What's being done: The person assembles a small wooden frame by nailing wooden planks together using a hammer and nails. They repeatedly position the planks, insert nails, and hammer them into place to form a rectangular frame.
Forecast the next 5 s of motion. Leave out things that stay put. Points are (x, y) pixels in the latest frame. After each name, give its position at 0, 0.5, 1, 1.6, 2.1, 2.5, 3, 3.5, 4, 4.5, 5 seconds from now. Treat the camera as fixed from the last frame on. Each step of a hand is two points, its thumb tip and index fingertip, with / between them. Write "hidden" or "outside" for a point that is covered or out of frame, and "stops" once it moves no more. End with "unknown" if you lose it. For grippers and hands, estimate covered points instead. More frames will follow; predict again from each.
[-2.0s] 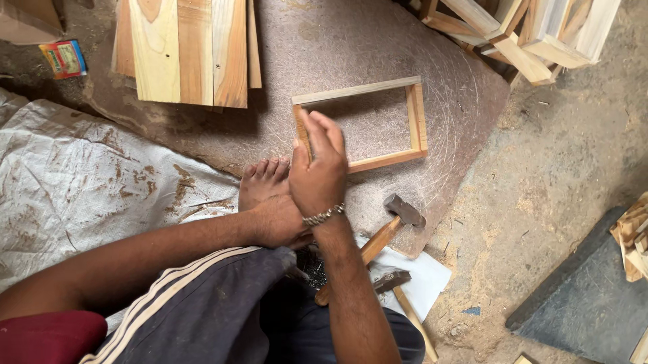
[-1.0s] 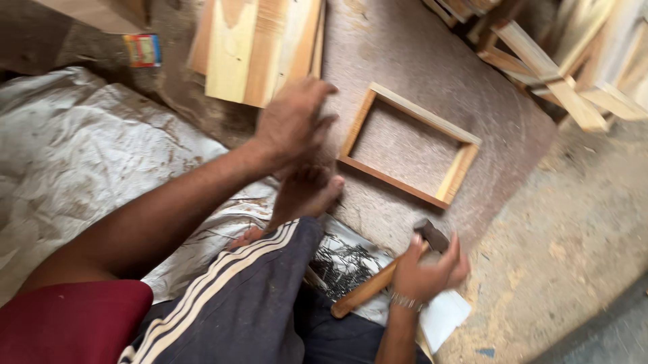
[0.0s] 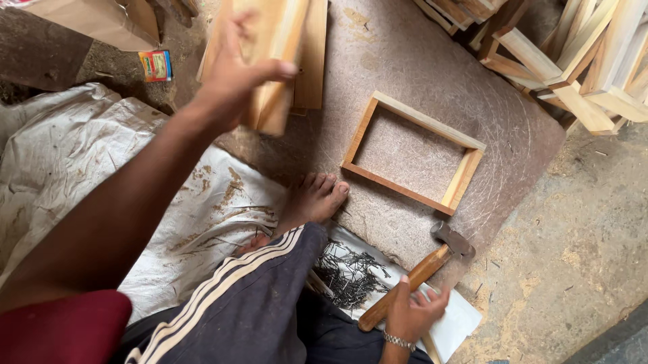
wooden plank panel with a large knot: (261, 56) (386, 184) (379, 212) (393, 209) (415, 155) (397, 161) (396, 156) (400, 150) stops
left hand: (290, 81)/(255, 25) (327, 137)/(407, 172) (342, 156)/(401, 210) (337, 120)/(372, 161) (361, 135)/(346, 104) (371, 111)/(373, 91) (365, 110)/(361, 84) (371, 92)/(367, 83) (376, 91)/(367, 84) (346, 123)/(346, 112) (354, 128)/(355, 114)
right hand: (405, 280)/(449, 286) (441, 251)/(452, 227) (479, 250)/(474, 223) (455, 236)/(447, 225) (433, 214)/(480, 201) (396, 228)/(447, 210) (399, 226)/(439, 213) (410, 220)/(443, 210) (403, 216)/(437, 213) (406, 210)/(435, 209) (410, 212)/(429, 209)

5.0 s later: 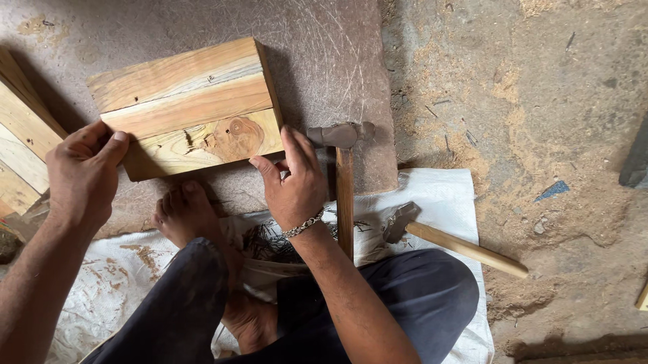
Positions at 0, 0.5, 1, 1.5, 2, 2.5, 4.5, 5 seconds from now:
wooden plank panel with a large knot: (188, 107) (187, 108) (192, 109) (187, 113) (188, 115) (186, 115) (165, 117) (177, 114)
left hand: (122, 135)/(120, 118) (120, 132)/(120, 116) (125, 133)/(130, 125) (204, 84)/(195, 59) (217, 82)/(201, 58) (216, 75)/(178, 30) unknown
right hand: (252, 158)/(288, 129) (252, 159)/(287, 128) (256, 162)/(288, 127) (265, 158)/(289, 128) (268, 156)/(291, 125) (302, 198)/(323, 168) (153, 188)/(126, 163) (152, 182)/(133, 159)

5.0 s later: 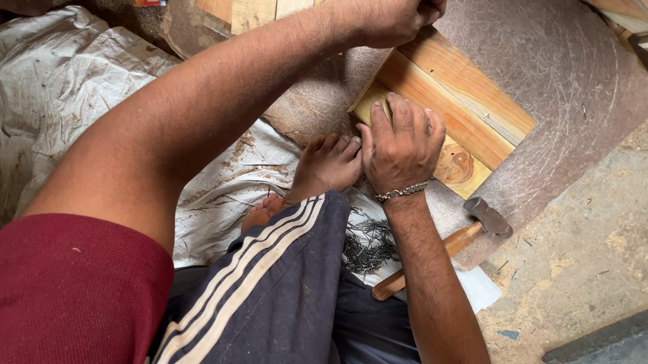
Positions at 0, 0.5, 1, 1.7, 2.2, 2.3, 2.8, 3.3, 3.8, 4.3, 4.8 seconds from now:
ball-peen hammer with brown wooden handle: (453, 243) (453, 243) (453, 243) (453, 243) (453, 243) (453, 243) (453, 243) (453, 243) (461, 249) (486, 218) (485, 202)
small metal nail: hidden hidden hidden hidden hidden (521, 102) (509, 118) hidden hidden hidden hidden
right hand: (362, 126)/(379, 103) (362, 125)/(377, 105) (392, 142)/(405, 122) (402, 143)/(411, 130) (401, 154)/(421, 143) (433, 163)/(450, 156) (526, 145)/(526, 136) (513, 155)/(515, 140) (443, 251)/(468, 258) (467, 226)/(473, 220) (466, 212)/(503, 199)

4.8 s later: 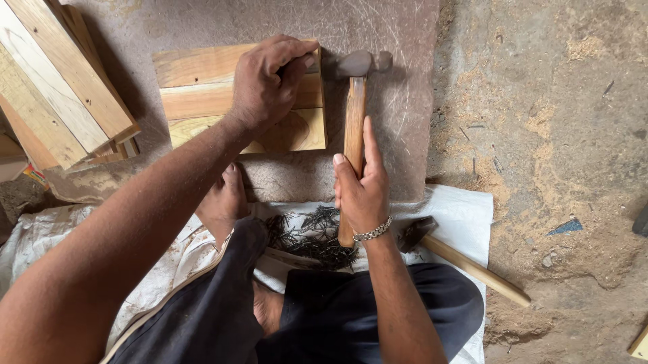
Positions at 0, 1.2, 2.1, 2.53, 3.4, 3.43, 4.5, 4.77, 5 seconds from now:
ball-peen hammer with brown wooden handle: (354, 133) (351, 131) (359, 157) (353, 114) (367, 93) (369, 92) (389, 152) (382, 177) (388, 169)
left hand: (308, 56)/(312, 47) (308, 57)/(312, 45) (307, 57)/(315, 47) (316, 67)/(295, 3) (296, 59)/outside (293, 58)/outside (295, 52)/(281, 23) (291, 47)/(272, 11) (332, 191)/(329, 178)
right hand: (337, 157)/(371, 118) (332, 155)/(367, 117) (344, 190)/(367, 152) (343, 183)/(370, 139) (355, 183)/(383, 138) (352, 181)/(382, 138) (365, 200)/(403, 165) (366, 209)/(400, 174) (371, 199)/(405, 166)

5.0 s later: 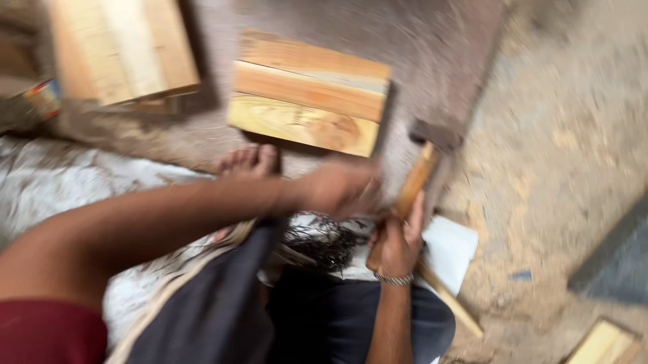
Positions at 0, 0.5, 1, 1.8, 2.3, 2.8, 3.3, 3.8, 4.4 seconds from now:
ball-peen hammer with brown wooden handle: (410, 190) (415, 186) (419, 184) (424, 181) (414, 185) (421, 181) (416, 150) (421, 148) (458, 141)
left hand: (362, 197)/(361, 185) (311, 247)/(313, 247) (347, 207)/(353, 201) (378, 97)/(381, 91) (377, 96)/(382, 92) (383, 107)/(389, 95) (378, 105)/(387, 45) (375, 103)/(383, 38) (365, 88)/(373, 49)
right hand: (391, 212)/(422, 192) (397, 210)/(421, 190) (405, 211)/(426, 199) (381, 122)/(387, 113) (392, 224)/(403, 222) (399, 210)/(423, 186) (394, 207)/(424, 177) (397, 206)/(427, 174) (432, 206)/(473, 187)

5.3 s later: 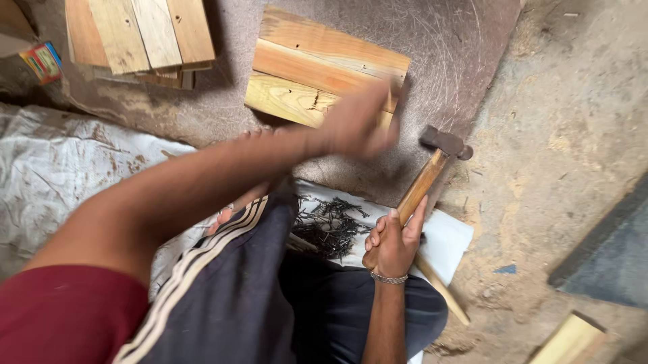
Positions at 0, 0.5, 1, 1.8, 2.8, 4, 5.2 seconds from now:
ball-peen hammer with brown wooden handle: (420, 190) (417, 183) (419, 181) (421, 180) (414, 210) (434, 189) (396, 208)
left hand: (386, 135)/(395, 109) (312, 229)/(324, 222) (354, 207)/(361, 202) (383, 122)/(386, 121) (385, 126)/(391, 125) (377, 125)/(403, 68) (374, 108)/(387, 82)
right hand: (393, 211)/(427, 194) (398, 206)/(424, 187) (402, 202)/(427, 185) (401, 202)/(428, 185) (380, 240)/(418, 221) (394, 238)/(428, 217) (373, 234)/(409, 220)

